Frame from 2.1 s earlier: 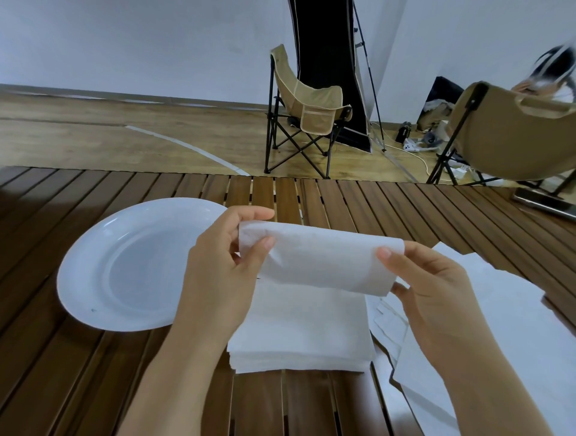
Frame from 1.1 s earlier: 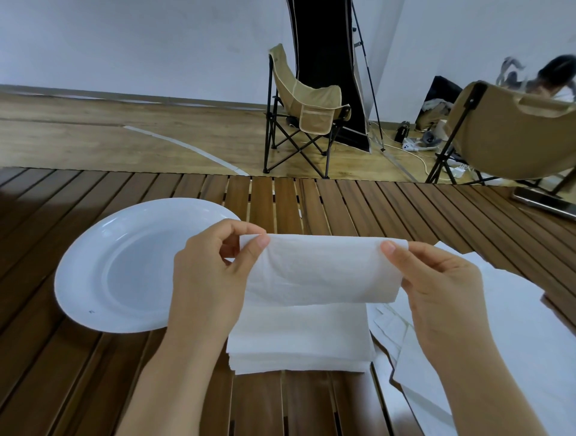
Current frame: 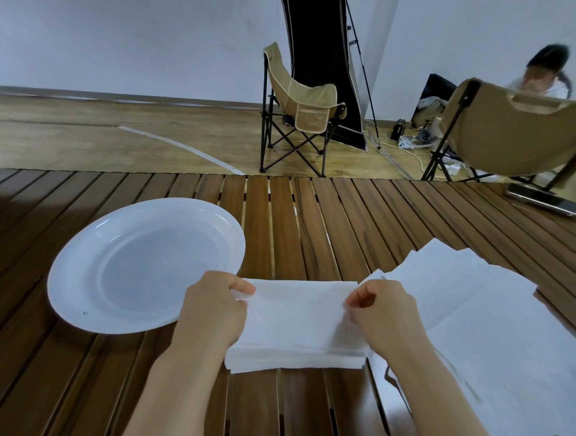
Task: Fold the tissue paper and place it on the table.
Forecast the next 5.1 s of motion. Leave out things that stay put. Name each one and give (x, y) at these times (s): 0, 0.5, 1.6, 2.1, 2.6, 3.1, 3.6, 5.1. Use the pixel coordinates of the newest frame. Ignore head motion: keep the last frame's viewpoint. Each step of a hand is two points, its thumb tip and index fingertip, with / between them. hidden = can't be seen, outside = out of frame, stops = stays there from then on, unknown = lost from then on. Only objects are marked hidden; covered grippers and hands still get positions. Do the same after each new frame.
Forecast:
white tissue paper: hidden (444, 314) (426, 301) (407, 255) (339, 229) (328, 268) (328, 290) (301, 311)
left hand: (238, 294)/(252, 281) (260, 297)/(258, 276) (256, 298)/(255, 291) (243, 287)/(247, 294) (296, 257)/(267, 219) (262, 228)/(278, 220) (251, 248)/(262, 246) (272, 304)/(259, 268)
right hand: (361, 309)/(344, 304) (401, 329)/(388, 327) (416, 309)/(411, 300) (419, 252)/(409, 240) (413, 232)/(430, 222) (382, 259)/(372, 243) (393, 285)/(373, 273) (355, 305)/(341, 295)

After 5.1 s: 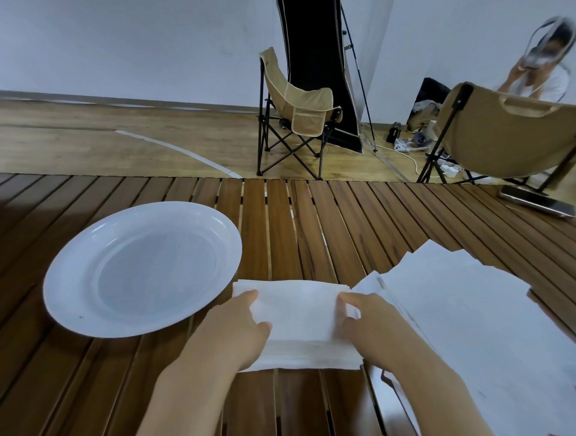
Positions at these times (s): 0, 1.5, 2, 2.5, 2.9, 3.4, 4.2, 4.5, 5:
white tissue paper: (297, 313) (296, 329) (296, 329) (296, 329) hidden hidden hidden hidden hidden
white tissue paper: hidden hidden hidden hidden hidden hidden (449, 300) (449, 300) (417, 279)

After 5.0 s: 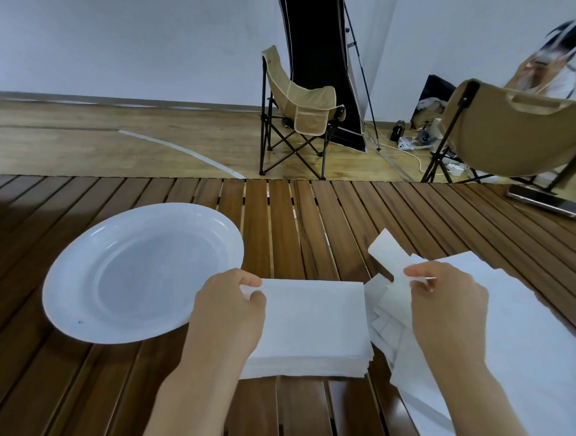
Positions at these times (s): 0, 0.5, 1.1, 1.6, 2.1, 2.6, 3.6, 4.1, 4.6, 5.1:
white tissue paper: (423, 283) (394, 247) (368, 255) (321, 271) (304, 281) (299, 306) (299, 319) (307, 323) stops
white tissue paper: hidden hidden hidden hidden hidden hidden hidden (460, 327) (456, 326) (435, 316)
left hand: (255, 278)/(259, 267) (259, 280)/(260, 265) (297, 260)/(267, 226) (285, 243)/(286, 227) (270, 243)/(266, 243) (231, 267)/(231, 263) (261, 307)/(261, 279) (258, 291)/(259, 274) (256, 294)/(260, 278) (262, 291)/(264, 274)
right hand: (419, 280)/(410, 270) (426, 251)/(418, 234) (435, 234)/(440, 220) (372, 255)/(382, 226) (377, 256)/(376, 253) (355, 283)/(368, 281) (358, 311)/(346, 292) (402, 319)/(389, 316) (410, 325)/(406, 323) (435, 295)/(421, 281)

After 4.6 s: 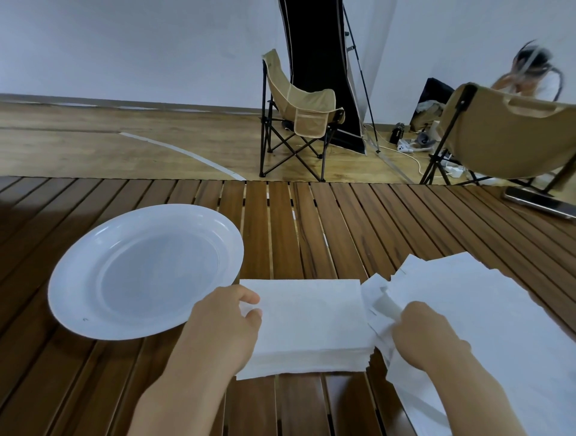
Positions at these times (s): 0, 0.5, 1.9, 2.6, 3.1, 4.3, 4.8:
white tissue paper: (450, 324) (430, 314) (435, 312) (343, 248) (314, 290) (307, 315) (304, 316)
left hand: (256, 292)/(260, 277) (261, 289)/(264, 273) (269, 292)/(270, 277) (292, 253)/(273, 230) (281, 245)/(241, 190) (240, 281)/(250, 282) (243, 288)/(245, 272)
right hand: (406, 323)/(401, 320) (430, 294)/(416, 280) (403, 318)/(396, 318) (402, 248)/(402, 225) (370, 271)/(365, 243) (360, 294)/(361, 295) (367, 299)/(349, 290)

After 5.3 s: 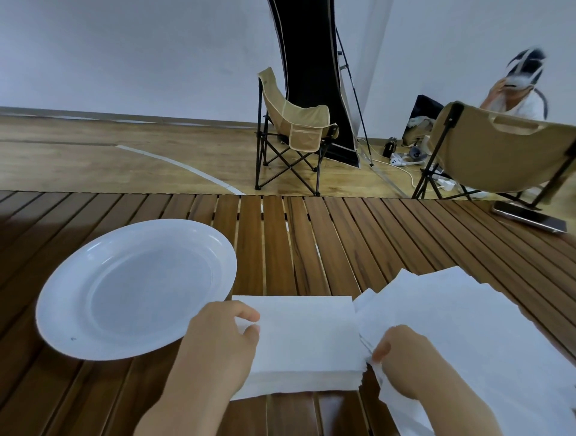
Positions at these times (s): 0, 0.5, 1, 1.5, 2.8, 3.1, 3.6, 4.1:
white tissue paper: (445, 337) (436, 336) (400, 268) (330, 288) (297, 325) (291, 334) (291, 343) (291, 343)
left hand: (254, 304)/(259, 292) (257, 315)/(257, 300) (264, 309)/(257, 281) (306, 282)/(297, 242) (243, 284)/(255, 286) (249, 311)/(255, 293) (253, 301)/(257, 283) (258, 298)/(264, 283)
right hand: (378, 349)/(377, 341) (393, 349)/(382, 340) (396, 275)/(386, 257) (378, 268)/(372, 238) (349, 295)/(356, 298) (350, 312)/(334, 307) (392, 333)/(383, 324) (408, 344)/(394, 334)

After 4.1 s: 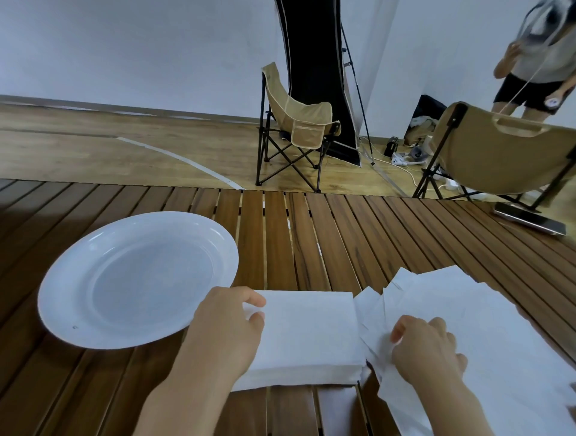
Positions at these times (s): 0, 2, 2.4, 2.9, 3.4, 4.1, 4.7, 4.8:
white tissue paper: (450, 337) (344, 302) (325, 294) (308, 297) (298, 328) stops
white tissue paper: hidden hidden hidden hidden hidden (446, 342) (432, 336) (416, 324)
left hand: (260, 291)/(266, 276) (283, 262)/(264, 223) (281, 265)/(278, 249) (253, 245)/(250, 248) (243, 294)/(258, 282) (242, 282)/(275, 289) (255, 287)/(273, 282) (258, 286)/(273, 281)
right hand: (407, 340)/(393, 330) (397, 294)/(382, 291) (367, 274)/(374, 251) (359, 273)/(367, 300) (348, 320)/(333, 316) (370, 361)/(385, 353) (420, 310)/(401, 298) (423, 294)/(404, 286)

